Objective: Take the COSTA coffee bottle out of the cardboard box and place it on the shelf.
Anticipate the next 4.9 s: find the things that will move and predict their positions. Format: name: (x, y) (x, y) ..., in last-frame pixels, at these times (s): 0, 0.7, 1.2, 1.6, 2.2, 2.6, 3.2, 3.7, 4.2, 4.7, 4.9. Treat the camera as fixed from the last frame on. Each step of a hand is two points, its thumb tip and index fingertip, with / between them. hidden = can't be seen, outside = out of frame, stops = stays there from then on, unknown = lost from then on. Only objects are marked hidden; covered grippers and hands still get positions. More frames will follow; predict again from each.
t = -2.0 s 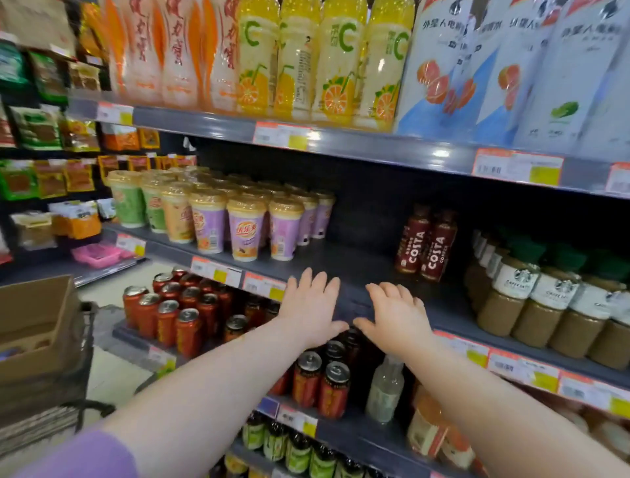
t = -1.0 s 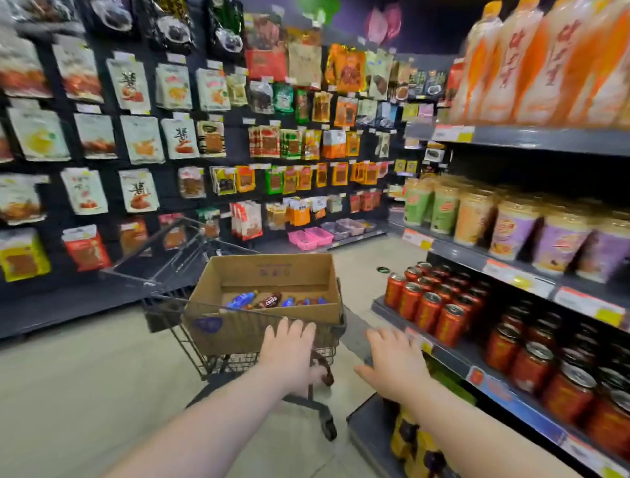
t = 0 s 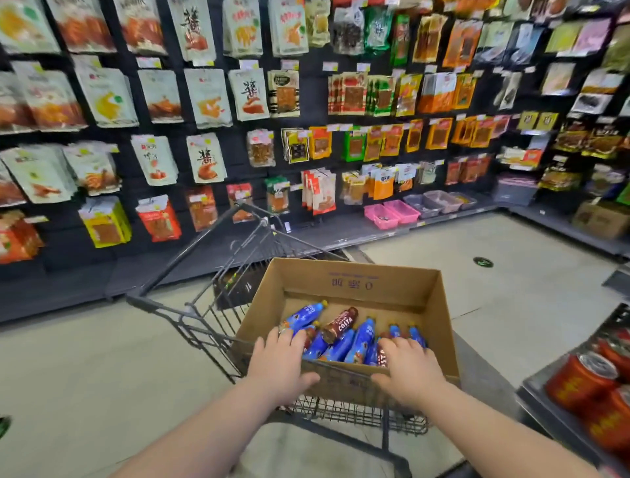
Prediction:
dark red COSTA coffee bottle: (307, 337) (307, 337) (307, 337) (307, 337) (300, 343) (299, 331) (329, 286) (378, 303) outside hidden hidden
dark red COSTA coffee bottle: (339, 325) (339, 325) (339, 325) (339, 325) (342, 327) (342, 329) (372, 295) (420, 325) outside hidden hidden
left hand: (320, 370)/(302, 323) (312, 322)/(303, 298) (300, 326)/(296, 311) (305, 345)/(294, 332) (306, 357)/(296, 341) (308, 340)/(300, 332) (342, 295)/(338, 285) (396, 317)/(390, 301) outside unknown
right hand: (367, 369)/(378, 337) (362, 321)/(374, 306) (345, 310)/(359, 303) (337, 317)/(352, 318) (332, 323)/(358, 326) (333, 329)/(345, 329) (361, 298)/(385, 294) (405, 324)/(443, 323) outside unknown

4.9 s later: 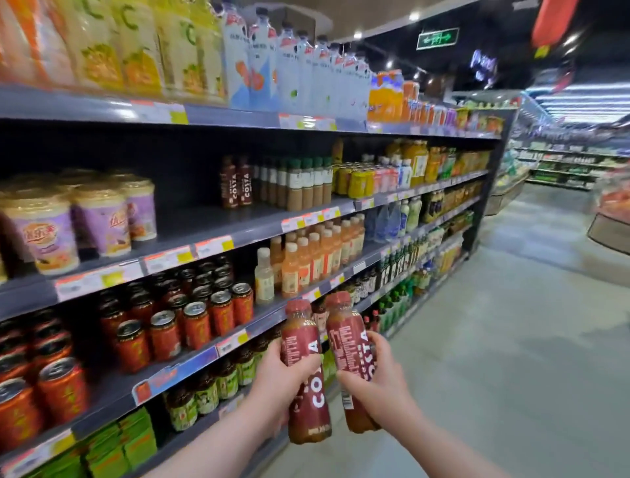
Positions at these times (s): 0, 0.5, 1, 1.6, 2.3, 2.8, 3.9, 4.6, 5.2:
dark red COSTA coffee bottle: (305, 372) (294, 261) (257, 207) (258, 180) (244, 182) (241, 182) (250, 177) hidden hidden
dark red COSTA coffee bottle: (351, 362) (323, 252) (280, 201) (270, 183) (260, 182) (256, 181) (264, 176) hidden hidden
left hand: (321, 356)/(303, 341) (304, 254)/(295, 247) (264, 203)/(249, 194) (258, 181)/(244, 171) (246, 191)/(232, 181) (243, 191)/(229, 182) (242, 216)/(217, 195) outside unknown
right hand: (335, 374)/(357, 334) (311, 259)/(328, 238) (272, 209)/(282, 193) (262, 194)/(264, 174) (250, 198)/(255, 187) (246, 198)/(251, 187) (243, 210)/(236, 195) outside/(10, 459) outside

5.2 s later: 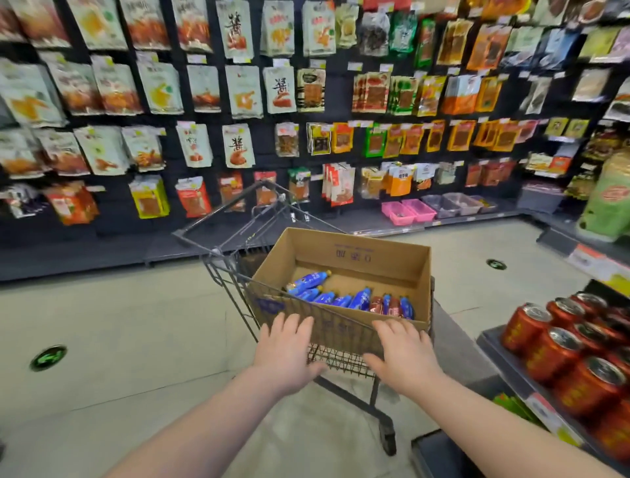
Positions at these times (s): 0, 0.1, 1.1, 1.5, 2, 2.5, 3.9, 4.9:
dark red COSTA coffee bottle: (376, 306) (376, 306) (376, 306) (376, 306) (376, 306) (373, 315) (385, 260) outside
dark red COSTA coffee bottle: (394, 307) (394, 307) (394, 307) (394, 307) (394, 307) (391, 313) (405, 266) hidden
left hand: (328, 358)/(309, 309) (328, 335)/(310, 292) (355, 278)/(351, 260) (358, 289)/(356, 277) (375, 313)/(365, 307) (384, 322)/(367, 321) (396, 268)/(389, 260) outside
right hand: (360, 347)/(370, 316) (356, 327)/(363, 299) (389, 274)/(400, 263) (385, 286)/(399, 281) (387, 313)/(402, 308) (382, 322)/(403, 312) (396, 272)/(429, 269) unknown

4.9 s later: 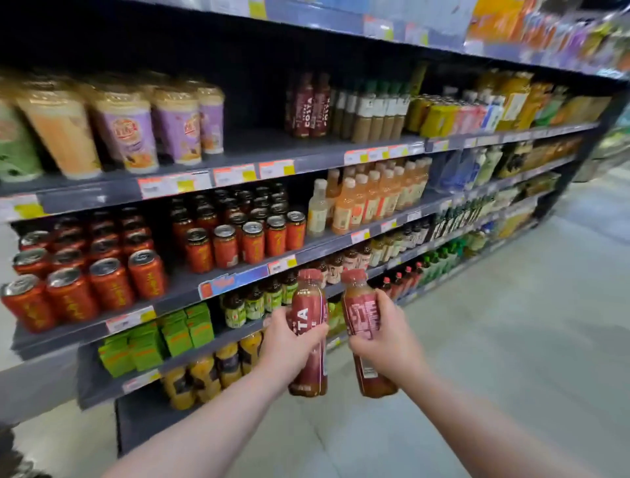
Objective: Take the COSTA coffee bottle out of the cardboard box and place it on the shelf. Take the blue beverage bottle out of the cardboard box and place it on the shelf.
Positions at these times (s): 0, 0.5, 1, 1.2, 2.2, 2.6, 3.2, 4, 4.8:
dark red COSTA coffee bottle: (308, 333) (372, 259) (369, 170) (352, 144) (323, 110) (327, 109) (325, 108) (332, 106) (331, 115)
dark red COSTA coffee bottle: (367, 333) (421, 273) (402, 176) (382, 145) (342, 113) (341, 114) (333, 115) (339, 110) hidden
left hand: (326, 323)/(297, 308) (387, 253)/(363, 242) (381, 168)/(362, 162) (360, 143)/(342, 137) (328, 121)/(301, 106) (326, 127)/(307, 107) (322, 129)/(304, 111) (323, 127)/(305, 114) (257, 216)/(220, 194)
right hand: (346, 338)/(360, 302) (403, 272)/(417, 244) (390, 171)/(402, 151) (370, 146)/(381, 125) (334, 125)/(337, 102) (338, 129)/(334, 118) (329, 134)/(330, 119) (336, 125)/(343, 103) (271, 196)/(250, 177)

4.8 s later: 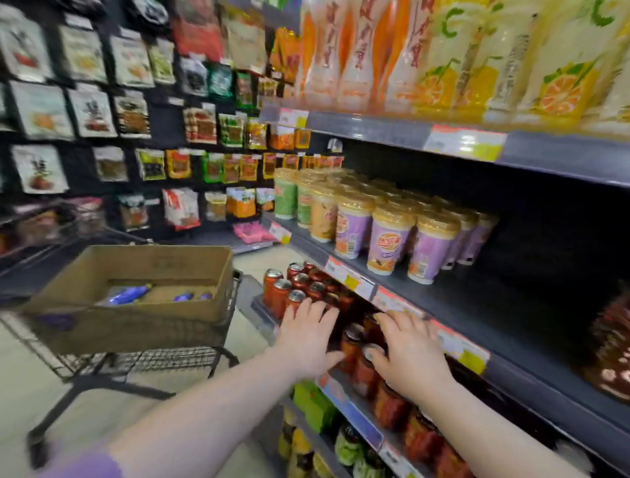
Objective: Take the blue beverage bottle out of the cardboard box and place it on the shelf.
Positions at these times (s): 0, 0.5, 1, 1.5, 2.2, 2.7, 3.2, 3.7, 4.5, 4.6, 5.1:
blue iced coffee bottle with gold cap: (129, 295) (129, 295) (129, 295) (129, 295) (129, 295) (129, 295) (129, 295) (124, 300) (118, 297) (119, 293) (128, 267)
blue iced coffee bottle with gold cap: hidden (173, 304) (173, 304) (173, 304) (173, 304) (173, 304) (173, 304) (175, 314) (166, 303) (161, 301) (155, 272)
left hand: (343, 350)/(335, 301) (84, 361)/(80, 320) (37, 354)/(23, 324) (96, 295)/(84, 277) (98, 283)/(97, 271) (104, 285)/(108, 276) (115, 295)/(117, 289) (127, 304)/(122, 299) (123, 300)/(118, 296) (123, 297)/(118, 293) (132, 269)/(131, 263)
right hand: (364, 345)/(372, 311) (133, 349)/(143, 319) (84, 336)/(92, 314) (133, 289)/(138, 279) (142, 278)/(152, 271) (143, 289)/(158, 285) (165, 297)/(181, 294) (168, 308)/(194, 302) (156, 298)/(179, 291) (153, 294)/(177, 287) (144, 268)/(170, 259)

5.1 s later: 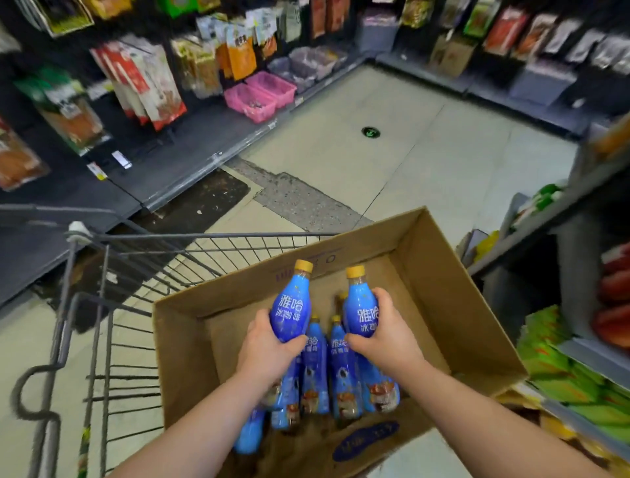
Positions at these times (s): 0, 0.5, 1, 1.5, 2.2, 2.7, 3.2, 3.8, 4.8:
blue iced coffee bottle with gold cap: (286, 330) (377, 367) outside hidden hidden hidden hidden hidden outside
blue iced coffee bottle with gold cap: (369, 338) (483, 412) hidden hidden hidden hidden hidden hidden outside
left hand: (304, 337)/(279, 314) (400, 380)/(371, 338) outside unknown
right hand: (345, 338)/(368, 290) (443, 390)/(481, 340) unknown

